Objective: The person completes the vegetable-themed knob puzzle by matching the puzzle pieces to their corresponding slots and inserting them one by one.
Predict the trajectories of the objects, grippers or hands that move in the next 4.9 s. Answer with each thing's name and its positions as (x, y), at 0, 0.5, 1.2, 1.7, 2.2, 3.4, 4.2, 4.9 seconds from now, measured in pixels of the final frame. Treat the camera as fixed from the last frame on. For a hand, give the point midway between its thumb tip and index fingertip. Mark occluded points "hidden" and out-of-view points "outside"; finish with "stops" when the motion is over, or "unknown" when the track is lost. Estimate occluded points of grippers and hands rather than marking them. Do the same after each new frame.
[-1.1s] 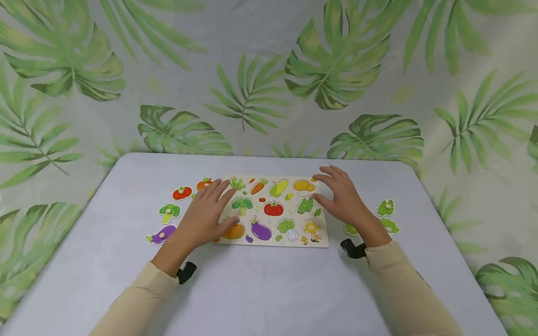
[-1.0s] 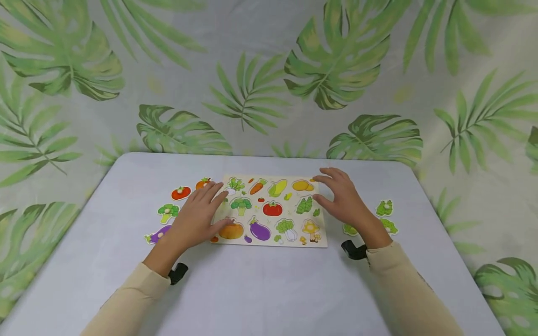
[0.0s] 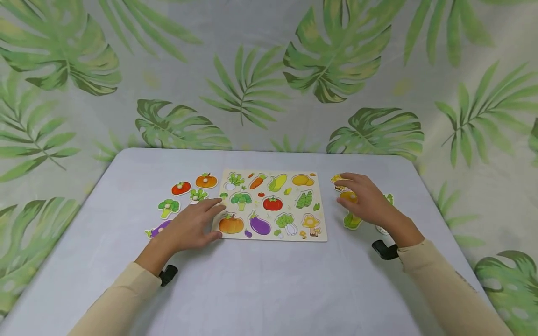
right hand: (339, 192) (350, 190) (351, 189) (352, 193) (352, 198) (353, 197) (354, 196) (353, 187)

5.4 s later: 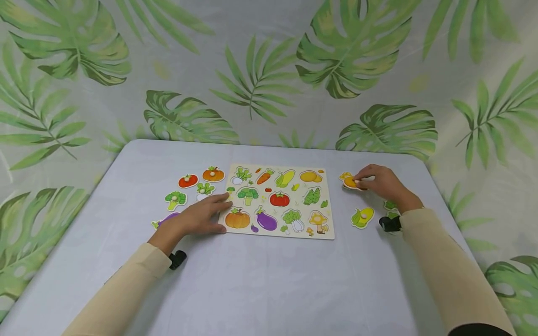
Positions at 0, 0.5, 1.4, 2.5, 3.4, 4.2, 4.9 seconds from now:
yellow-brown potato puzzle piece: (353, 184) (341, 179) (323, 175) (310, 175) stops
right hand: (357, 182) (345, 177) (329, 173) (315, 173) (314, 175) (313, 175) (318, 173)

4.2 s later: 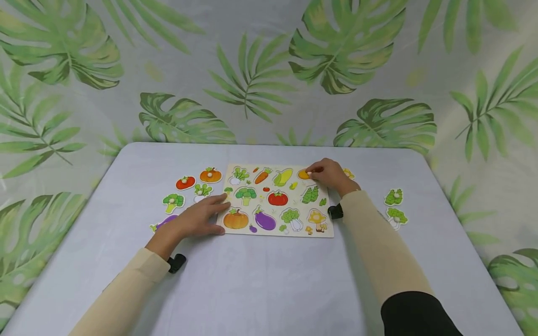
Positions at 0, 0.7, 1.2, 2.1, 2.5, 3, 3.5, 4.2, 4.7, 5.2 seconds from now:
right hand: (311, 173) (316, 170) (325, 174) (369, 200) (371, 208) (365, 215) stops

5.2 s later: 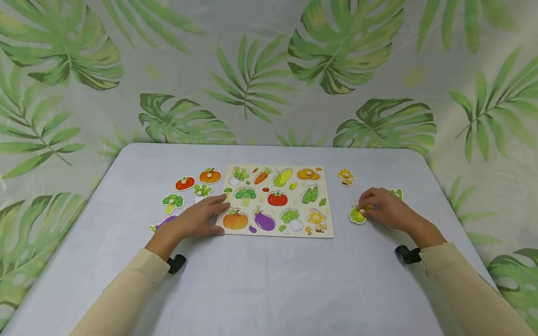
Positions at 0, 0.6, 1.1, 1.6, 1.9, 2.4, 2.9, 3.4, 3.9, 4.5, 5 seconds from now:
yellow-green corn puzzle piece: (360, 213) (356, 205) (347, 197) (338, 193) (332, 189) (315, 180) (301, 178) (291, 176) (287, 176) (282, 178) (281, 178)
right hand: (363, 212) (358, 205) (351, 198) (341, 193) (334, 188) (318, 180) (304, 178) (295, 175) (291, 174) (287, 176) (285, 176)

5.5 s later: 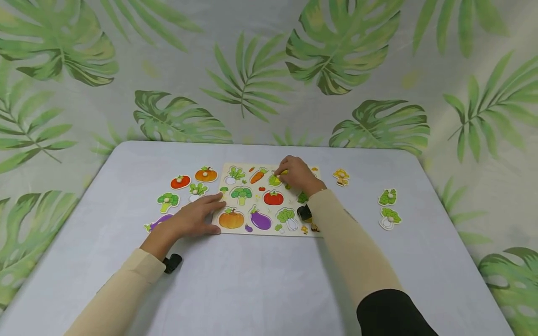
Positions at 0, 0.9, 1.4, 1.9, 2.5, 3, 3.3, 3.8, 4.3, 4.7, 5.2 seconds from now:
orange mushroom puzzle piece: (341, 176) (341, 176) (341, 176) (341, 176) (341, 176) (343, 177) (341, 178) (341, 177) (337, 178) (330, 186) (322, 206)
right hand: (281, 177) (280, 175) (293, 169) (327, 169) (346, 175) (345, 176) (344, 175) (344, 175) (339, 175) (331, 184) (322, 207)

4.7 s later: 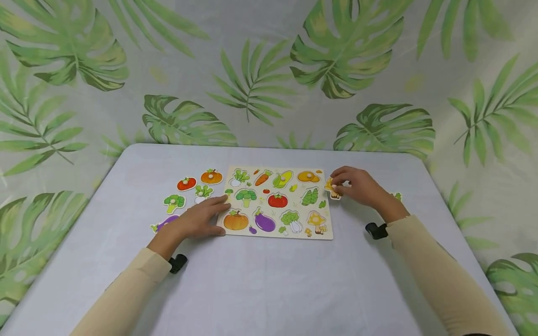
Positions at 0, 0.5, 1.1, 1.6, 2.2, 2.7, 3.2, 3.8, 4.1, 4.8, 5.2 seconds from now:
orange mushroom puzzle piece: (334, 189) (325, 208) (318, 222) stops
right hand: (335, 187) (325, 210) (321, 224) (318, 222) (319, 223) (318, 222) (318, 221) (340, 206) (361, 191) (395, 193) (394, 197)

